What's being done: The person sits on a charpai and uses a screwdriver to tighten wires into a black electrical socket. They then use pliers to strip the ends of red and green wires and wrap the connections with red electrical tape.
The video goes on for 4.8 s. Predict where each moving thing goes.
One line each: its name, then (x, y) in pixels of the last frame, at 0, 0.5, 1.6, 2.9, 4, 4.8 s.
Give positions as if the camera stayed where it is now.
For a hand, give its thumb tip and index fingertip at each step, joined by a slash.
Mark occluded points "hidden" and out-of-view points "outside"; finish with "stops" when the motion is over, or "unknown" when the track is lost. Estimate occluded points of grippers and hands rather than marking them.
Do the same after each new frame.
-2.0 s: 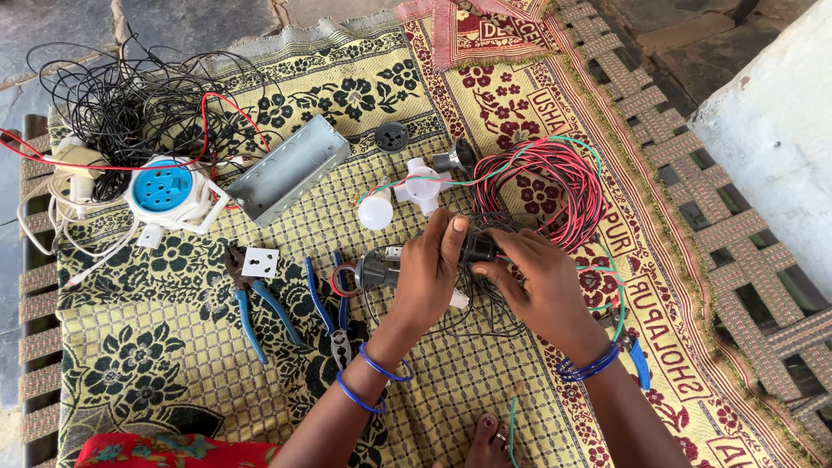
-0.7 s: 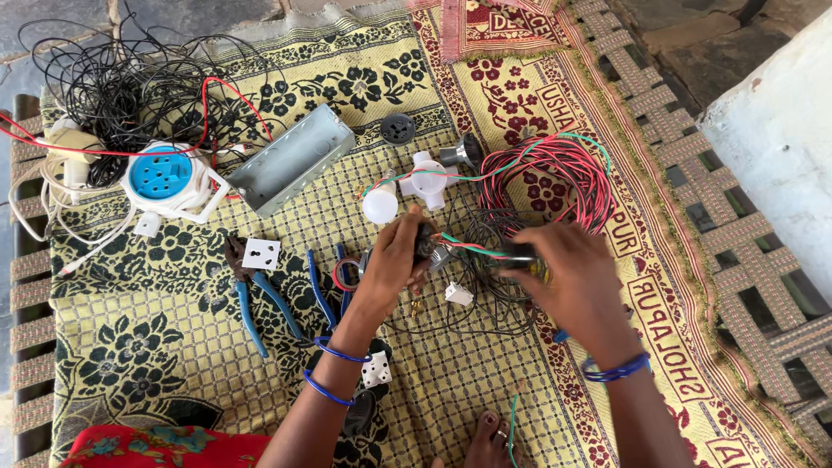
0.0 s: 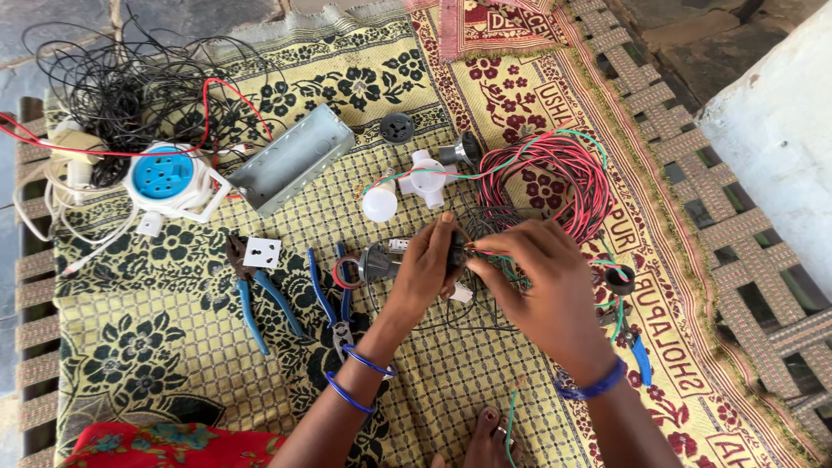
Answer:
black bulb socket body: (456, 248) (461, 252) (469, 261) (444, 240) (444, 249) (445, 255)
twisted red and green wires: (514, 268) (594, 268) (586, 274) (534, 248) (532, 260) (532, 264)
yellow screwdriver: hidden hidden hidden (566, 304) (510, 277) (504, 279)
left hand: (445, 217)/(462, 243) (449, 219)/(470, 250) (459, 225)/(479, 254) (433, 206)/(446, 239) (432, 214)/(440, 248) (436, 219)/(453, 250)
right hand: (479, 263)/(493, 248) (483, 262)/(484, 253) (486, 261)/(487, 247) (572, 312)/(573, 302) (507, 278)/(505, 262) (500, 284)/(500, 270)

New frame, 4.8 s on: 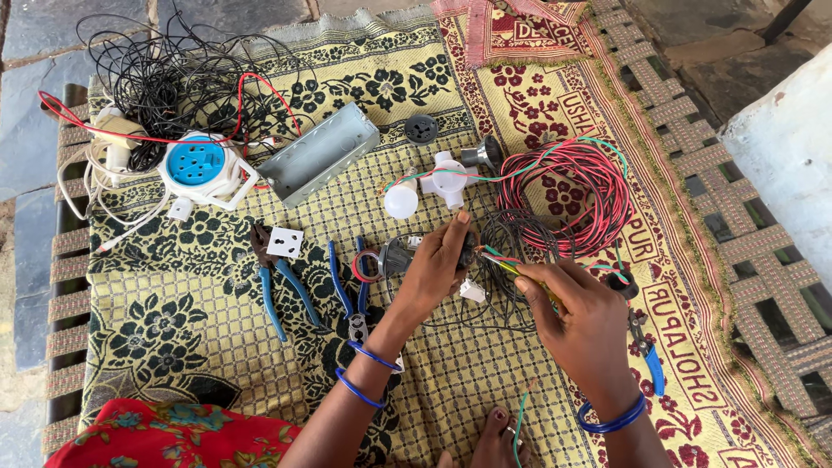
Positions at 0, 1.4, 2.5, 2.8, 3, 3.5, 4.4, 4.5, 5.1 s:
yellow screwdriver: (524, 277) (523, 283) (526, 294) (528, 294) (528, 295) (525, 299) (529, 289) (527, 290) (523, 303)
left hand: (459, 216)/(474, 248) (459, 216)/(476, 248) (477, 224)/(477, 228) (470, 220)/(468, 244) stops
right hand: (521, 281)/(521, 268) (522, 286)/(522, 270) (522, 293)/(519, 292) (516, 295)/(519, 279) (515, 302)/(518, 287) (516, 303)/(510, 278) (532, 294)/(518, 274) (520, 294)/(515, 272) (519, 310)/(506, 275)

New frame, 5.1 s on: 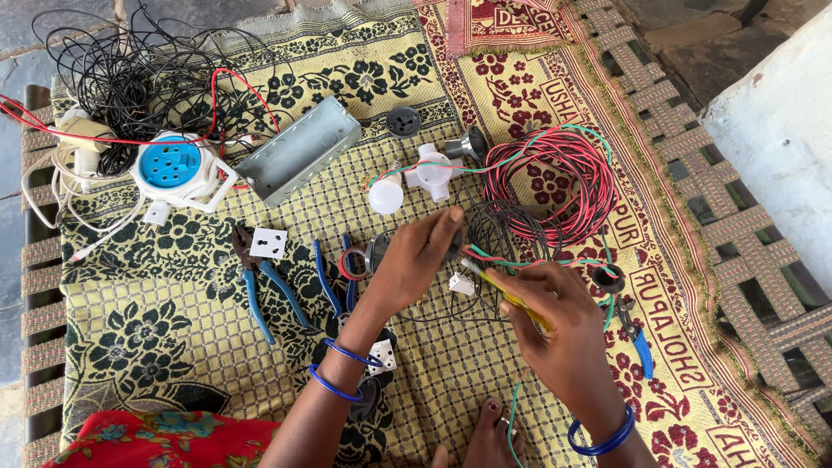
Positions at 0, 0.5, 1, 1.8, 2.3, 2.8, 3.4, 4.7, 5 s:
black bulb socket body: (455, 243) (471, 254) stops
twisted red and green wires: (537, 263) (565, 270) (567, 269) (569, 269) (570, 272) (567, 268) (571, 274) stops
yellow screwdriver: (510, 296) (534, 283) (531, 288) (536, 288) (527, 298) (525, 299) (530, 307) (522, 295) (524, 290)
left hand: (454, 212)/(453, 242) (472, 222)/(469, 252) (475, 225)/(473, 251) (471, 227)/(475, 252) (472, 228)/(476, 254) (470, 225)/(472, 252) (474, 227)/(470, 263) stops
right hand: (506, 303)/(493, 269) (495, 283)/(497, 277) (494, 272)/(501, 264) (493, 273)/(499, 261) (492, 274)/(498, 264) (485, 277)/(494, 263) (483, 283)/(490, 270) (488, 273)/(494, 265) (492, 273)/(496, 265)

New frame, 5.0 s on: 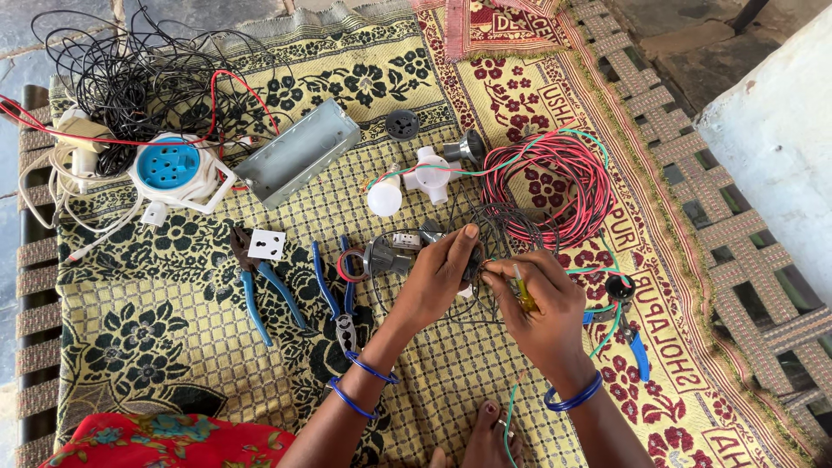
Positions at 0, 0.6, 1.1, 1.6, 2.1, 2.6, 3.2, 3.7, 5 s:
black bulb socket body: (472, 261) (470, 261) (468, 264) (411, 244) (411, 252) (412, 256) stops
twisted red and green wires: (573, 270) (572, 272) (568, 277) (511, 244) (510, 246) (516, 252) (519, 257) (520, 259) (511, 269)
yellow screwdriver: (523, 290) (522, 294) (513, 293) (436, 298) (459, 287) (450, 307) (477, 292) (477, 291) (453, 295)
left hand: (469, 231)/(474, 264) (466, 229)/(473, 265) (468, 232)/(472, 270) (400, 212)/(412, 245) (400, 224)/(410, 257) (400, 228)/(423, 253) (405, 229)/(427, 256) (407, 228)/(420, 263) (410, 230)/(419, 264)
right hand: (491, 273)/(495, 265) (485, 274)/(494, 265) (484, 280)/(488, 270) (434, 304)/(439, 298) (441, 287)/(442, 281) (449, 318)/(447, 323) (470, 290)/(457, 270) (471, 289)/(459, 273) (456, 308)/(447, 284)

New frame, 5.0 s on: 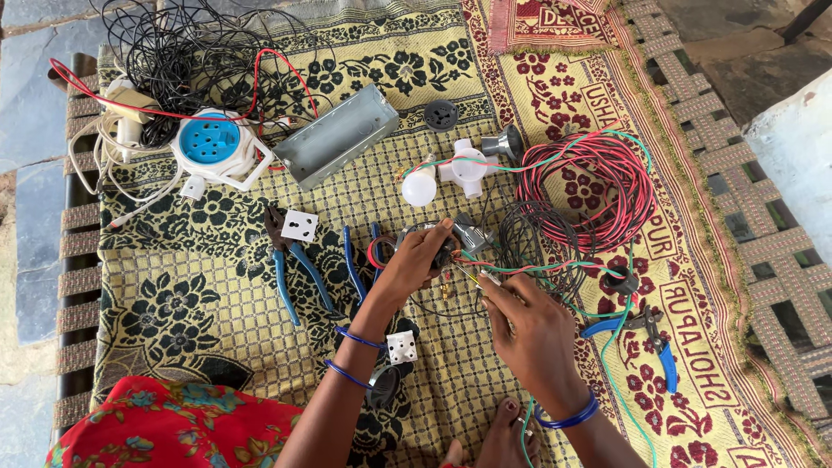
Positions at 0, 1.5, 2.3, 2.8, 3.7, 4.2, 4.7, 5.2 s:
black bulb socket body: (446, 251) (448, 256) (453, 255) (473, 261) (479, 263) stops
twisted red and green wires: (546, 268) (547, 273) (551, 266) (566, 260) (570, 254) (572, 259) stops
yellow screwdriver: (486, 289) (496, 306) (503, 292) (523, 271) (535, 265) (534, 265) stops
left hand: (446, 221)/(451, 256) (452, 227)/(457, 265) (449, 225)/(463, 257) (461, 237)/(486, 262) stops
right hand: (489, 303)/(481, 278) (484, 307)/(484, 286) (492, 293)/(504, 287) (498, 267)/(496, 270) (505, 272)/(503, 269) stops

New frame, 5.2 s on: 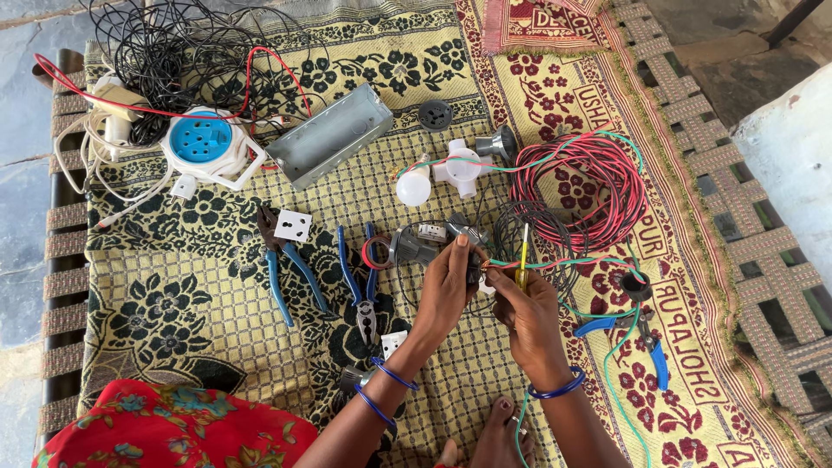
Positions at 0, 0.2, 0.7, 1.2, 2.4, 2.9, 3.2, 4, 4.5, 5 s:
black bulb socket body: (473, 265) (472, 265) (471, 264) (470, 264) (466, 265) (466, 265) (464, 264) (435, 261) (438, 261) (453, 274)
twisted red and green wires: (566, 261) (565, 260) (565, 259) (564, 260) (562, 259) (561, 259) (559, 259) (534, 252) (536, 252) (558, 266)
yellow screwdriver: (523, 261) (522, 261) (521, 261) (517, 262) (515, 261) (513, 261) (518, 263) (458, 287) (486, 303) (478, 277)
left hand: (461, 239)/(485, 263) (460, 237)/(485, 263) (458, 238)/(482, 262) (460, 239)/(482, 261) (455, 237)/(475, 264) (454, 238)/(475, 264) (451, 238)/(473, 263) (422, 239)/(445, 258) (424, 240)/(445, 254) (445, 248)/(463, 271)
right hand: (496, 274)/(494, 273) (500, 270)/(495, 277) (498, 269)/(494, 279) (492, 272)/(488, 276) (486, 274)/(482, 268) (488, 272)/(481, 273) (485, 277)/(483, 268) (454, 289)/(459, 287) (471, 304)/(474, 304) (474, 278)/(471, 260)

